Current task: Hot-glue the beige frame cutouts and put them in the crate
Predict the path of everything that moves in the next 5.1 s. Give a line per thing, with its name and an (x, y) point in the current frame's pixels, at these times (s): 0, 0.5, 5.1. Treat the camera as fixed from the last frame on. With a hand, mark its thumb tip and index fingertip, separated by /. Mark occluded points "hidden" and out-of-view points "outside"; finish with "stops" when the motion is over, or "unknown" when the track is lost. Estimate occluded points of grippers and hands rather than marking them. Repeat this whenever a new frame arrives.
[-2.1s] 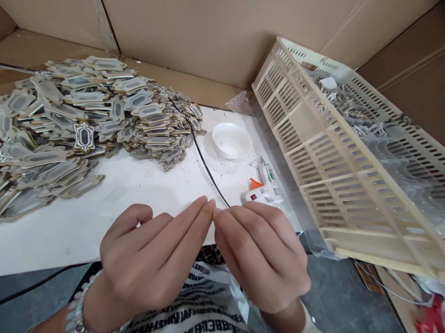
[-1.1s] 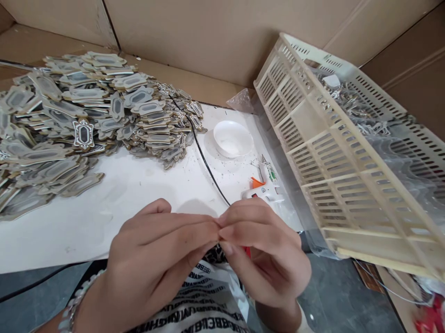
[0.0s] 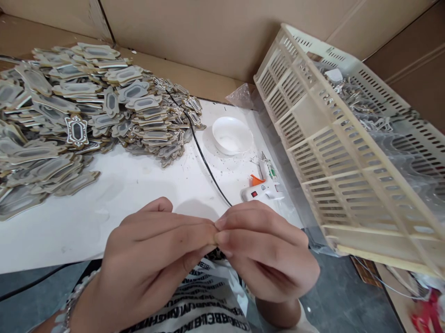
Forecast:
assembled beige frame ornament: (214, 237) (210, 231) (350, 113)
right hand: (230, 239)/(213, 249) (229, 233)/(207, 240) (340, 112)/(343, 108)

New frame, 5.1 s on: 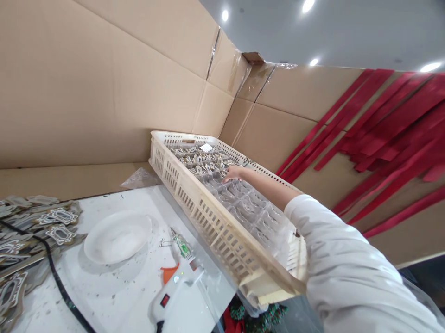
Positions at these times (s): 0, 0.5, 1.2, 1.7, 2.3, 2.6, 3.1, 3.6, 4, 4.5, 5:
right hand: (220, 177)/(221, 173) (220, 165)/(222, 164) outside outside outside outside outside outside outside outside outside

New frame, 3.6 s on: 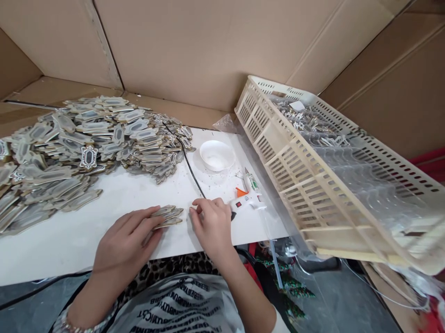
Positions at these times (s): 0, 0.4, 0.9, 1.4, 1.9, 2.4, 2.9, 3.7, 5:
beige frame cutout: (165, 212) (160, 207) (159, 208) (159, 208) (162, 206) (157, 212) (153, 216) stops
beige frame cutout: hidden (174, 213) (174, 212) (174, 212) (176, 210) (169, 213) (166, 213) (164, 218) (164, 218)
beige frame cutout: hidden (172, 224) (170, 227) (174, 229) (181, 223) (178, 221) (178, 215) stops
beige frame cutout: hidden hidden hidden (184, 236) (185, 233) (185, 229) (189, 217) stops
beige frame cutout: hidden hidden (187, 215) (195, 215) (196, 211) (201, 212) (198, 213) stops
left hand: (158, 226)/(163, 221) (166, 229)/(169, 220) (151, 235)/(158, 230) (160, 237)/(168, 234) (169, 234)/(185, 226) (178, 237)/(179, 226) (179, 232)/(179, 220) unknown
right hand: (192, 209)/(190, 208) (182, 228)/(177, 224) (172, 234)/(174, 225) (191, 238)/(182, 237) (194, 227)/(193, 218) (192, 222)/(192, 216) (188, 229)/(187, 220) (174, 234)/(165, 226) (137, 262)/(132, 259)

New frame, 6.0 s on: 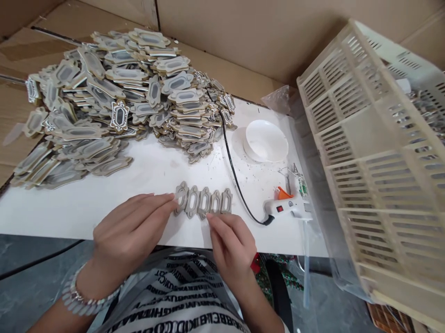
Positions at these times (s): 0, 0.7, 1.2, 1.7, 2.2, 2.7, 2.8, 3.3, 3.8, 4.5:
translucent plastic insert: (179, 200) (183, 196) (183, 196) (185, 193) (187, 193) (187, 193) (187, 193) (187, 193) hidden hidden
left hand: (166, 208)/(177, 206) (179, 226)/(190, 226) (166, 213)/(180, 216) (171, 211)/(186, 209) (190, 230)/(195, 231) (189, 239)/(191, 242) (189, 243)/(187, 244) (174, 220)/(186, 219) (183, 207)/(195, 211) (184, 211)/(198, 209)
right hand: (216, 223)/(204, 216) (209, 223)/(198, 207) (215, 223)/(201, 211) (216, 222)/(201, 212) (209, 234)/(200, 233) (207, 235)/(200, 233) (204, 236)/(199, 235) (228, 225)/(224, 223) (235, 221)/(230, 220) (237, 219)/(231, 215)

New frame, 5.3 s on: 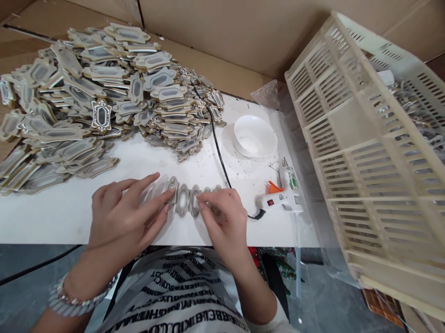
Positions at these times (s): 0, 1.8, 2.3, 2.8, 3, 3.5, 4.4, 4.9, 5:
right hand: (204, 201)/(194, 201) (194, 219)/(192, 207) (196, 218)/(193, 205) (199, 213)/(195, 203) (201, 213)/(197, 203) (199, 216)/(192, 207) (163, 242)/(158, 228) (160, 231)/(154, 232) (160, 232)/(154, 235)

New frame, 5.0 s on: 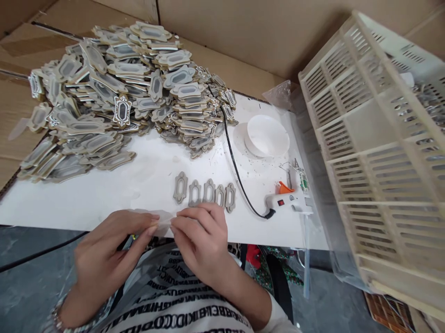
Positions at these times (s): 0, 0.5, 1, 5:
translucent plastic insert: (164, 221) (170, 196) (166, 193) hidden
left hand: (150, 223)/(157, 224) (156, 199)/(157, 199) (154, 196)/(153, 194) (172, 205)/(173, 209)
right hand: (176, 223)/(170, 225) (235, 205)/(227, 204) (226, 204)/(217, 199) (284, 209)/(288, 196)

